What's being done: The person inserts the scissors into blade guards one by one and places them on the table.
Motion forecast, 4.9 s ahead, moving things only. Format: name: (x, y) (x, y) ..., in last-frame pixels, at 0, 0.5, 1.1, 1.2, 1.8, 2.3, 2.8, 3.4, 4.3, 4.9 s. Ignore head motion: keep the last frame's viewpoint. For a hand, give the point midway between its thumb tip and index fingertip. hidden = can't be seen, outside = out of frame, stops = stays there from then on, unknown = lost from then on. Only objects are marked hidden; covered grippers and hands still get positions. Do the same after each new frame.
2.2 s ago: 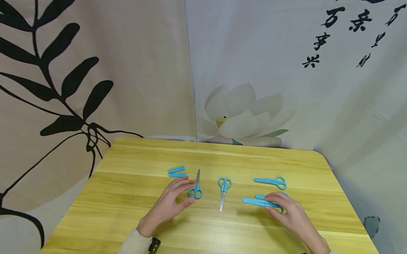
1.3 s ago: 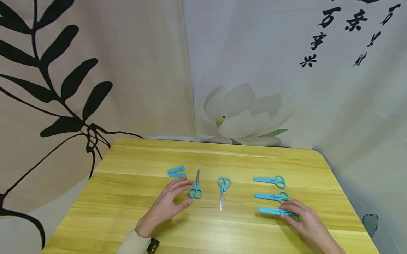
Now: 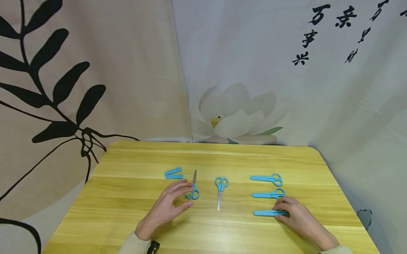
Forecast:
blue scissors with blade guard: (273, 213) (263, 210) stops
blue blade guard: (174, 176) (174, 176) (174, 176) (174, 176) (174, 176) (173, 184) (170, 186) (167, 190) stops
left hand: (190, 196) (186, 195) (177, 191) (176, 189) (178, 183) (175, 186) (172, 187) (171, 193) stops
right hand: (270, 214) (270, 209) (251, 196) (247, 195) (229, 190) (226, 189) (225, 187) (213, 188) (220, 195) (217, 196)

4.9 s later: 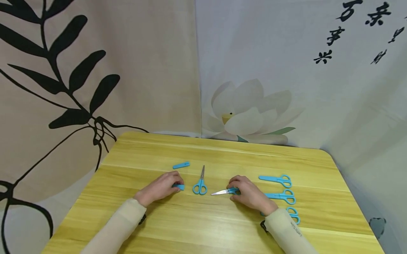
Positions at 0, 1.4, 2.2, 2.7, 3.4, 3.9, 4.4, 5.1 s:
blue blade guard: (179, 186) (195, 189) (198, 189) (200, 191) (202, 191) (204, 191) stops
left hand: (179, 188) (196, 191) (200, 191) (201, 192) (204, 193) stops
right hand: (225, 194) (227, 192) (223, 193) (221, 193) (219, 193) stops

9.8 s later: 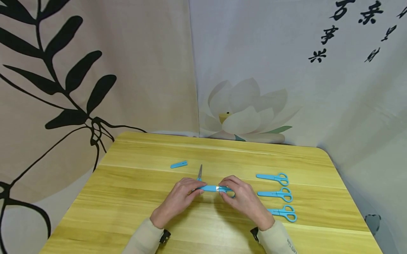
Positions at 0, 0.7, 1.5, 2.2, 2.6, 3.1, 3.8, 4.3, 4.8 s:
blue-handled scissors: (221, 189) (221, 189) (220, 189) (219, 189) (219, 191) (219, 192) (226, 189) (244, 186) (248, 182)
blue blade guard: (207, 188) (209, 188) (209, 188) (210, 188) (208, 190) (208, 192) (214, 188) (232, 185) (237, 181)
right hand: (215, 190) (215, 190) (215, 190) (214, 191) (213, 192) (213, 193) (223, 190) (240, 187) (244, 183)

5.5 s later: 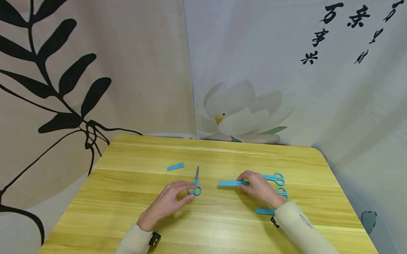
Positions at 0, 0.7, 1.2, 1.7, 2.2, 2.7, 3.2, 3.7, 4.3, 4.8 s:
blue blade guard: (176, 167) (176, 167) (176, 167) (176, 167) (176, 167) (176, 166) (178, 170) (175, 168) (166, 176) (161, 182)
left hand: (192, 191) (189, 191) (184, 189) (178, 176) (177, 166) (177, 167) (176, 171) (174, 170) (167, 178) (162, 184)
right hand: (234, 184) (233, 185) (232, 186) (232, 181) (231, 181) (232, 185) (228, 189) (212, 188) (193, 185) (187, 183)

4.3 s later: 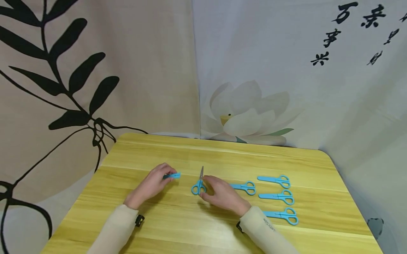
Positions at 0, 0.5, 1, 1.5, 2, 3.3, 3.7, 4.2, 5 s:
blue-handled scissors: (200, 182) (199, 182) (198, 184) (199, 185) (198, 187) (212, 187) stops
blue blade guard: (172, 176) (167, 181) (165, 182) (165, 182) (168, 183) (180, 184) (184, 184) (188, 186) (193, 188)
left hand: (172, 177) (167, 183) (165, 183) (165, 183) (167, 184) (179, 187) (184, 187) (187, 188) (191, 190)
right hand: (198, 185) (192, 183) (190, 187) (194, 187) (195, 189) (209, 189) (212, 190) (212, 192) (211, 189)

